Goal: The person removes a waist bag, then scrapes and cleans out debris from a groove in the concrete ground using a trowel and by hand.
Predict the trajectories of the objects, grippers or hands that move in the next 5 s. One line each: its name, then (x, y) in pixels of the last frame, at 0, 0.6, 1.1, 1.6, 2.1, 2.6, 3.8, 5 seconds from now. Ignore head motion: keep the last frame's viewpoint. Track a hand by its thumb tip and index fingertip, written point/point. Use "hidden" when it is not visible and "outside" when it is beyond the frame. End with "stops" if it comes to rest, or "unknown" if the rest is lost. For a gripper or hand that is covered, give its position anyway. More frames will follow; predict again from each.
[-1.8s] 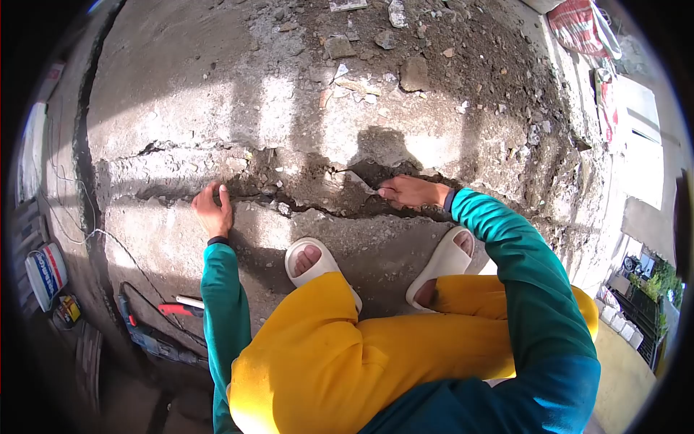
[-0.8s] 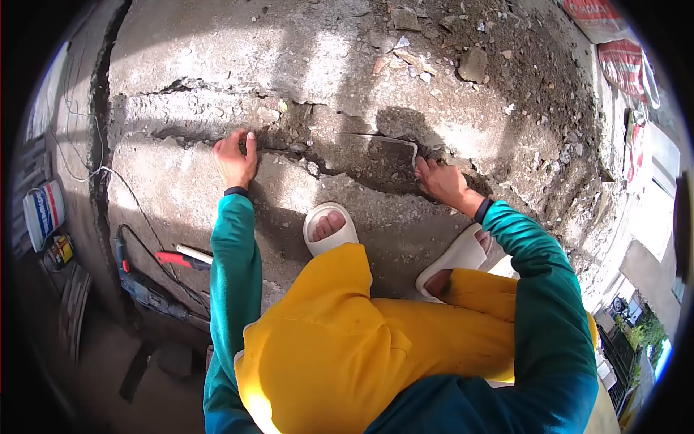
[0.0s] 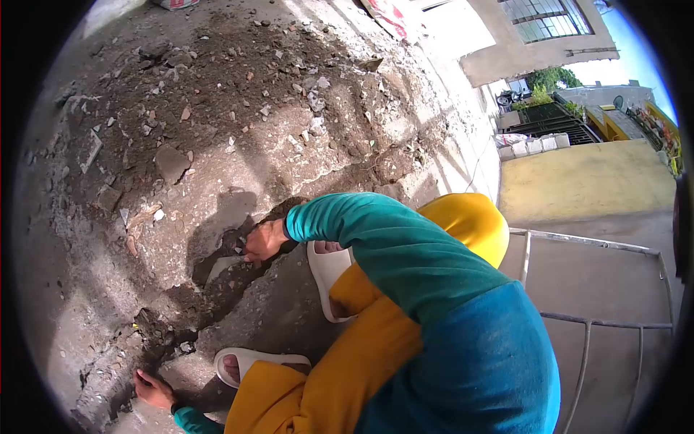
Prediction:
metal trowel with white handle: (226, 266) (195, 253) (225, 252) (242, 257) (227, 252) (197, 274) (192, 309) (182, 318)
left hand: (138, 371)/(133, 372) (139, 369)/(137, 370) (139, 370)/(137, 369) (139, 370)/(137, 370) (138, 370)/(136, 369) (138, 370)/(136, 370) (137, 376)/(131, 375) (127, 337)/(124, 337)
right hand: (245, 260)/(254, 253) (225, 226)/(242, 236) (273, 245)/(268, 237) (282, 238)/(271, 236) (273, 231)/(266, 230) (243, 272)/(238, 262) (210, 294)/(222, 290) (196, 305)/(201, 292)

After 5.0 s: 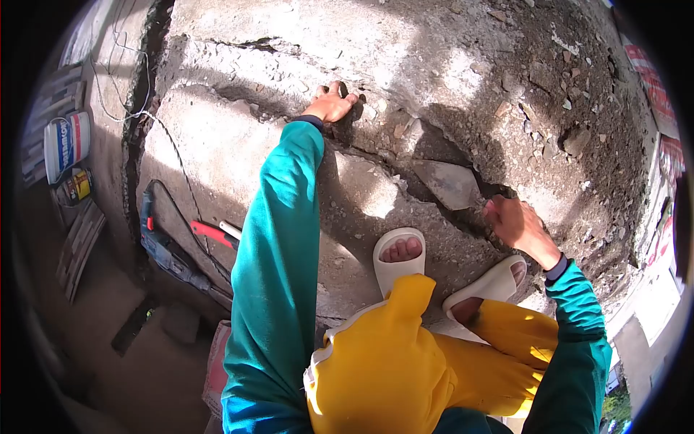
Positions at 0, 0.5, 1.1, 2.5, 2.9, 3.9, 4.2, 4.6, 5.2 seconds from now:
metal trowel with white handle: (452, 186) (426, 172) (401, 142) (415, 135) (384, 113) (414, 128) (398, 127) (412, 141) (418, 150)
left hand: (352, 96)/(343, 90) (361, 103)/(359, 100) (353, 93)/(345, 97) (334, 103)/(319, 82) (342, 103)/(329, 90) (366, 107)/(338, 110) (358, 97)/(329, 92) (385, 126)/(355, 119) (377, 133)/(371, 126)
right hand: (483, 208)/(493, 208) (450, 199)/(461, 200) (402, 165)/(411, 173) (439, 189)/(439, 173) (413, 162)/(412, 142) (434, 178)/(438, 162) (422, 170)/(425, 159) (425, 170)/(433, 177) (442, 182)/(450, 194)

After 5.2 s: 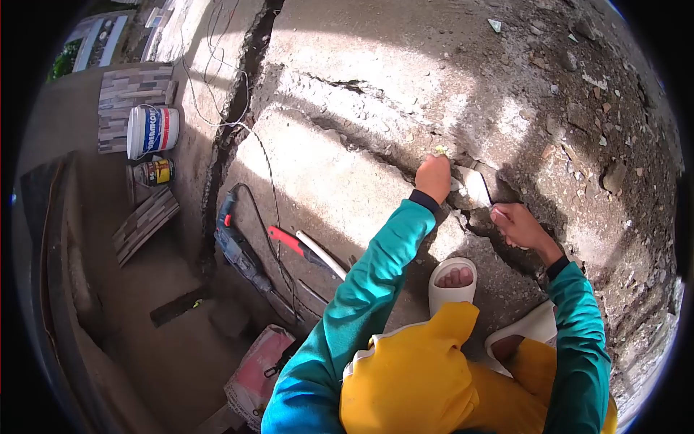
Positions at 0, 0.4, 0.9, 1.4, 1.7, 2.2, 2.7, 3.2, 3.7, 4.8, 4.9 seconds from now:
metal trowel with white handle: (475, 187) (530, 125) (508, 210) (513, 211) (519, 219) (506, 243) (508, 236) (503, 256) (466, 193) (479, 200) (482, 179)
left hand: (444, 172)/(439, 166) (490, 81)/(472, 36) (386, 157)/(376, 144) stops
right hand: (494, 215)/(501, 227) (573, 181)/(553, 178) (527, 261)/(526, 242) (525, 260)/(530, 243) (541, 258)/(543, 246) (535, 252)/(537, 265) (534, 253)/(539, 257) (542, 279)/(547, 267) (500, 235)/(506, 232) (508, 233)/(519, 231) (508, 232)/(519, 231)

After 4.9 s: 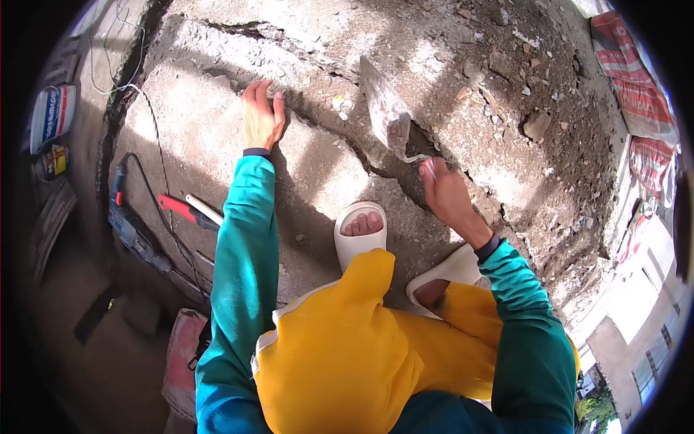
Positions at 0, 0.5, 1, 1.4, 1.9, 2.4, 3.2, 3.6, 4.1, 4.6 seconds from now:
metal trowel with white handle: (388, 116) (379, 143) (335, 82) (334, 96) (328, 109) (327, 111) (328, 89) (347, 105) (356, 137) (418, 179)
right hand: (421, 171)/(432, 170) (426, 170)/(434, 167) (383, 133)/(393, 131) (376, 137)/(384, 138) (371, 126)/(376, 124) (378, 138)/(384, 131) (379, 127)/(388, 119) (388, 137)/(394, 129) (393, 144)/(402, 143) (468, 215)/(471, 201)

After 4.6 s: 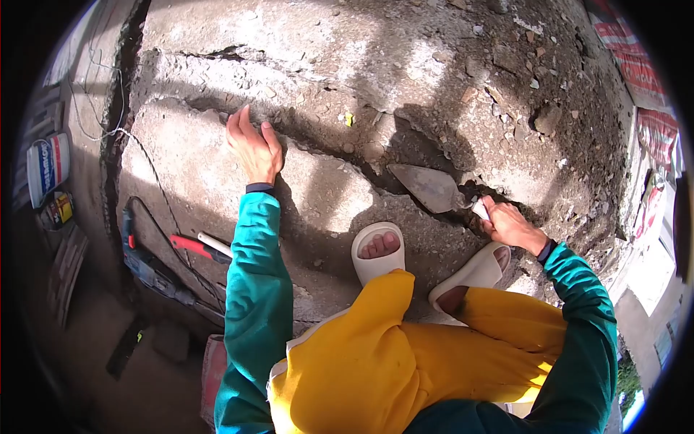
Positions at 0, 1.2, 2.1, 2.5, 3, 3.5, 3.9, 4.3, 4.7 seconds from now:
metal trowel with white handle: (430, 189) (415, 165) (462, 194) (417, 174) (415, 168) (405, 154) (401, 154) (405, 162) (416, 164)
right hand: (484, 221)/(486, 206) (435, 189)/(442, 188) (492, 227)/(498, 231) (442, 194)/(448, 198) (439, 194)/(445, 194) (422, 180)/(430, 179) (436, 182)/(441, 188) (474, 190)/(470, 204) (448, 194)/(455, 197)

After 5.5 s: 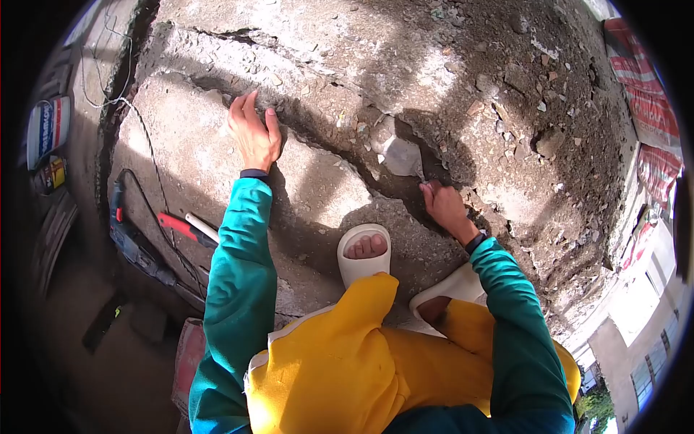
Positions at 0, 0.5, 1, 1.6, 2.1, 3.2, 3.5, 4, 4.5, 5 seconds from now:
metal trowel with white handle: (402, 157) (392, 147) (353, 117) (315, 58) (271, 70) (330, 111) (364, 134) (384, 142) (341, 91) (346, 134)
right hand: (422, 187)/(431, 191) (406, 174)/(418, 179) (353, 136)/(364, 142) (361, 124)/(357, 125) (301, 103)/(302, 90) (368, 155)/(362, 139) (394, 181)/(390, 167) (434, 193)/(427, 182) (385, 160)/(382, 144) (399, 163)/(394, 152)

